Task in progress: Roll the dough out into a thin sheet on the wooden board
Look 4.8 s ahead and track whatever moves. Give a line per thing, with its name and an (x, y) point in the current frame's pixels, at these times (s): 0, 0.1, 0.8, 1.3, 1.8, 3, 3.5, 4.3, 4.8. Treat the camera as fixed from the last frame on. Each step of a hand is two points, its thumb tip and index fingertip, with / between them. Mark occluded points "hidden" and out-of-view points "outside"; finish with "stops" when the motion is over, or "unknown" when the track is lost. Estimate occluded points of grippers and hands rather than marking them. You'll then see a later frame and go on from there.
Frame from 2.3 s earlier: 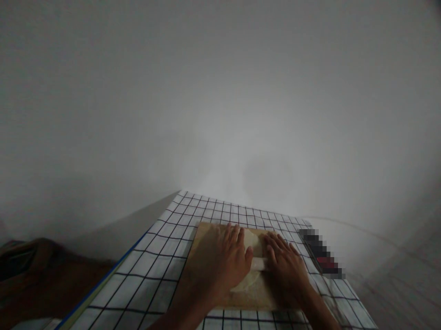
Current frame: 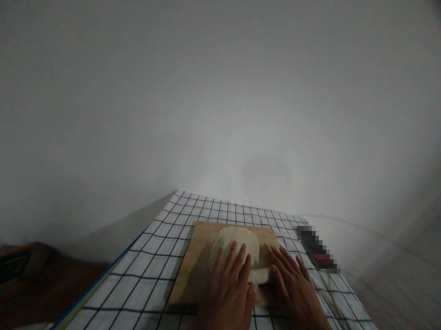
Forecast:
wooden rolling pin: (258, 275) (257, 276) (251, 252) (252, 255) (255, 255) (257, 257) (260, 265) (259, 268) (248, 247)
left hand: (253, 286)/(256, 259) (250, 288)/(256, 267) (242, 247)/(246, 233) (246, 248)/(246, 230) (248, 252)/(249, 235) unknown
right hand: (275, 274)/(267, 255) (275, 272)/(266, 259) (260, 236)/(254, 224) (262, 237)/(257, 227) (263, 238)/(257, 228) (270, 249)/(266, 235) (276, 267)/(269, 247) (278, 271)/(269, 252) (263, 228)/(257, 226)

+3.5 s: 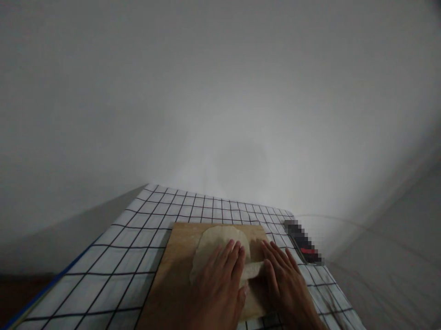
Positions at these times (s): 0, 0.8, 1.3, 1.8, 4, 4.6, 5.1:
wooden rolling pin: (251, 270) (251, 275) (237, 251) (231, 250) hidden hidden (236, 253)
left hand: (242, 290)/(248, 256) (246, 287)/(251, 255) (223, 249)/(228, 229) (222, 246)/(225, 229) (188, 212)/(199, 212) (191, 213)/(200, 215) (211, 225)/(217, 217)
right hand: (268, 269)/(260, 247) (269, 274)/(259, 253) (253, 227)/(246, 225) (246, 232)/(241, 224) unknown

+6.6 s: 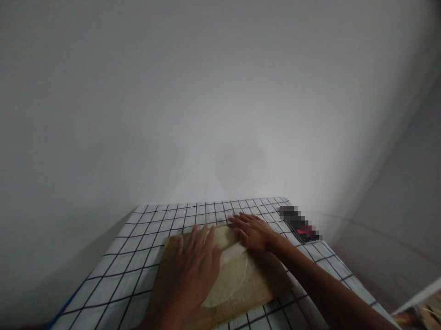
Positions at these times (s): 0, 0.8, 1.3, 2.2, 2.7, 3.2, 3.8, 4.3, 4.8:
wooden rolling pin: (229, 254) (226, 251) (233, 258) (233, 254) (238, 261) (231, 245) (241, 254) (243, 269) (231, 242)
left hand: (214, 251)/(217, 234) (210, 250)/(213, 234) (222, 258)/(223, 234) (226, 256)/(224, 232) (233, 270)/(234, 241) (221, 244)/(218, 227) (237, 258)/(232, 235) (241, 286)/(242, 253) (224, 233)/(220, 220)
right hand: (235, 230)/(229, 223) (229, 226)/(224, 219) (245, 239)/(236, 226) (240, 232)/(232, 222) (251, 243)/(241, 228) (226, 220)/(224, 210) (248, 234)/(241, 225) (260, 257)/(251, 241) (235, 221)/(232, 214)

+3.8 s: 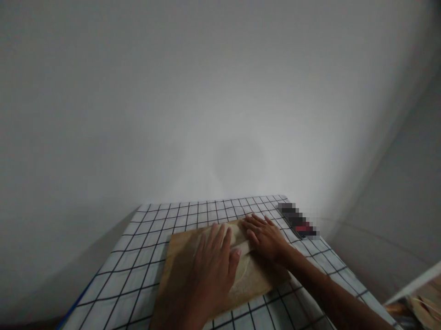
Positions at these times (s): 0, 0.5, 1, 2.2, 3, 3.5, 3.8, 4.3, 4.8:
wooden rolling pin: (241, 249) (243, 262) (232, 238) (248, 263) (234, 237) (246, 251) (253, 269) (238, 240) (236, 238)
left hand: (238, 252)/(233, 231) (242, 278)/(243, 247) (225, 229)/(221, 217) (241, 274)/(245, 248) (228, 230)/(223, 217) (243, 251)/(239, 231) (246, 290)/(251, 259) (235, 235)/(227, 220) (230, 231)/(223, 218)
right hand: (248, 230)/(241, 222) (259, 251)/(251, 236) (235, 218)/(232, 212) (261, 253)/(255, 239) (233, 217)/(230, 210) (254, 234)/(249, 222) (268, 268)/(261, 245) (236, 215)/(235, 211) (231, 214)/(228, 209)

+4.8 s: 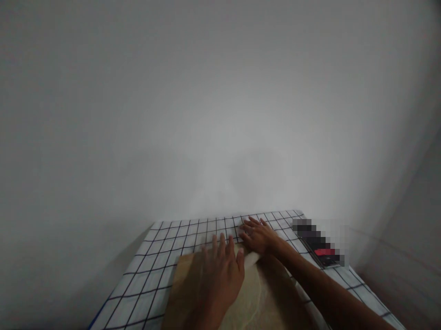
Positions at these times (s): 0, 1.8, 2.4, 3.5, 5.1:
wooden rolling pin: (247, 262) (267, 249) (287, 230) (249, 269) (251, 299)
flat round dough sheet: (231, 292) hidden (251, 294) (229, 287) (229, 287)
right hand: (241, 234)/(239, 228) (289, 232)/(273, 248) (304, 225)/(290, 239) (273, 246)/(274, 253) (269, 284)/(259, 260)

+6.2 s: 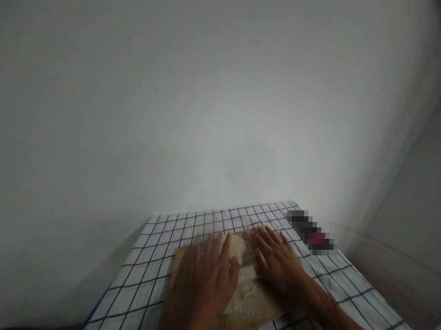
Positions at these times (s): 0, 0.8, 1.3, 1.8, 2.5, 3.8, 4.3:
wooden rolling pin: (246, 274) (240, 259) (243, 264) (249, 270) (247, 261) (244, 253) (253, 261)
left hand: (232, 263)/(235, 241) (225, 245)/(225, 230) (230, 253)/(233, 236) (236, 261)/(235, 241) (231, 254)/(233, 236) (232, 246)/(230, 233) (246, 259)/(242, 236)
right hand: (258, 253)/(251, 236) (241, 227)/(240, 217) (250, 236)/(247, 224) (258, 246)/(252, 234) (249, 234)/(246, 223) (236, 222)/(234, 215) (256, 237)/(250, 228)

